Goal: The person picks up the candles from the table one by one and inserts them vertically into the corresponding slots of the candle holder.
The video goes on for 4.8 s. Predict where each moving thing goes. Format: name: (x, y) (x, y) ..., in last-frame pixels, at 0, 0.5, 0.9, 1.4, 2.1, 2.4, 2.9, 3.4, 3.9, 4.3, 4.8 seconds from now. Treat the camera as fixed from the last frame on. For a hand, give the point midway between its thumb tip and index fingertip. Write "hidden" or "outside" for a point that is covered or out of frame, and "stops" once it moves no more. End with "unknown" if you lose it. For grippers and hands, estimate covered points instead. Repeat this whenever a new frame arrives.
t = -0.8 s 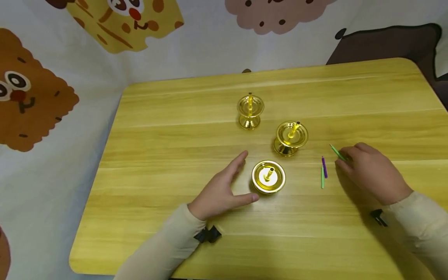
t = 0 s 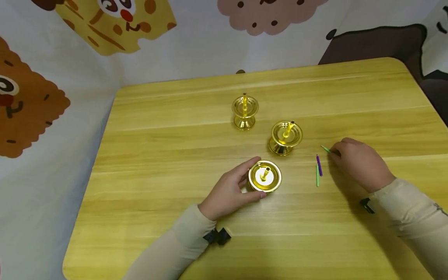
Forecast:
green candle: (327, 149) (328, 150) (325, 151) (309, 158) (290, 160) (282, 161) (276, 163) (270, 165) (269, 165) (269, 169) (269, 169)
right hand: (334, 156) (334, 156) (327, 158) (312, 162) (291, 165) (283, 164) (278, 164) (271, 169) (271, 171) (282, 167) (304, 170)

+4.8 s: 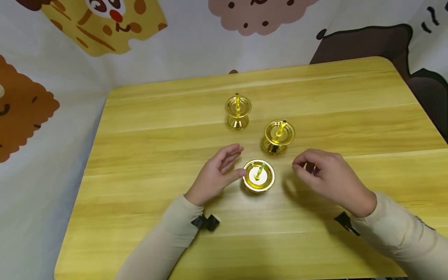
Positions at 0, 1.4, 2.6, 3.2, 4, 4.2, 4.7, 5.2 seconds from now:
green candle: hidden (306, 170) (299, 151) (297, 122) (289, 119) stops
left hand: (244, 158) (272, 132) (281, 131) (281, 132) (281, 132) (281, 132) (281, 132) (277, 129)
right hand: (296, 168) (311, 176) (303, 155) (301, 122) (292, 122) (292, 123) (290, 126) (302, 130)

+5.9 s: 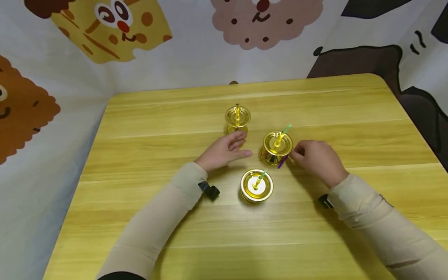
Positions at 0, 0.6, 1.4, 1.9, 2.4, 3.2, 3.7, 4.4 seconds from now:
purple candle: (282, 162) (282, 163) (288, 158) (292, 155) (298, 151) (302, 133) (299, 122) (286, 111)
left hand: (249, 140) (229, 124) (238, 115) stops
right hand: (295, 156) (291, 162) (294, 162) (295, 161) (298, 153) (303, 134) (301, 122) (287, 110)

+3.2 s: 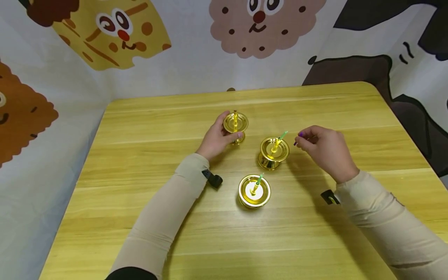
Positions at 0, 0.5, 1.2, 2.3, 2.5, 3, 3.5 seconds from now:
purple candle: (298, 138) (295, 127) (282, 117) (233, 104) stops
right hand: (299, 139) (296, 128) (283, 116) (235, 101) stops

